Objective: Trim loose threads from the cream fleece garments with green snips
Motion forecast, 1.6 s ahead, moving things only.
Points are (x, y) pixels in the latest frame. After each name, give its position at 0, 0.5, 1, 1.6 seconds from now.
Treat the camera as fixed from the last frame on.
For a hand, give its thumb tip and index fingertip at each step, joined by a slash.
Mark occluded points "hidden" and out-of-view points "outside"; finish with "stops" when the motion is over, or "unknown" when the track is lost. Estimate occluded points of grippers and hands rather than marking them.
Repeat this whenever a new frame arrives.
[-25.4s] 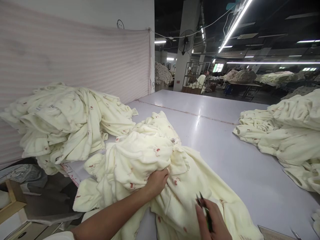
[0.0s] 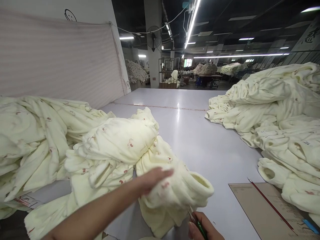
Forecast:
green thread snips: hidden hidden (205, 216) (180, 196)

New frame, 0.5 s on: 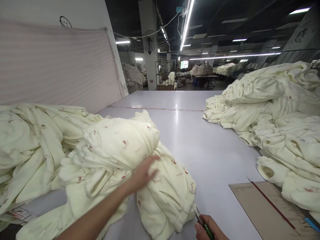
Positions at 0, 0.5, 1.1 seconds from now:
green thread snips: hidden (206, 222) (180, 202)
left hand: (156, 169)/(158, 160) (174, 196)/(178, 191) (145, 179)/(148, 168)

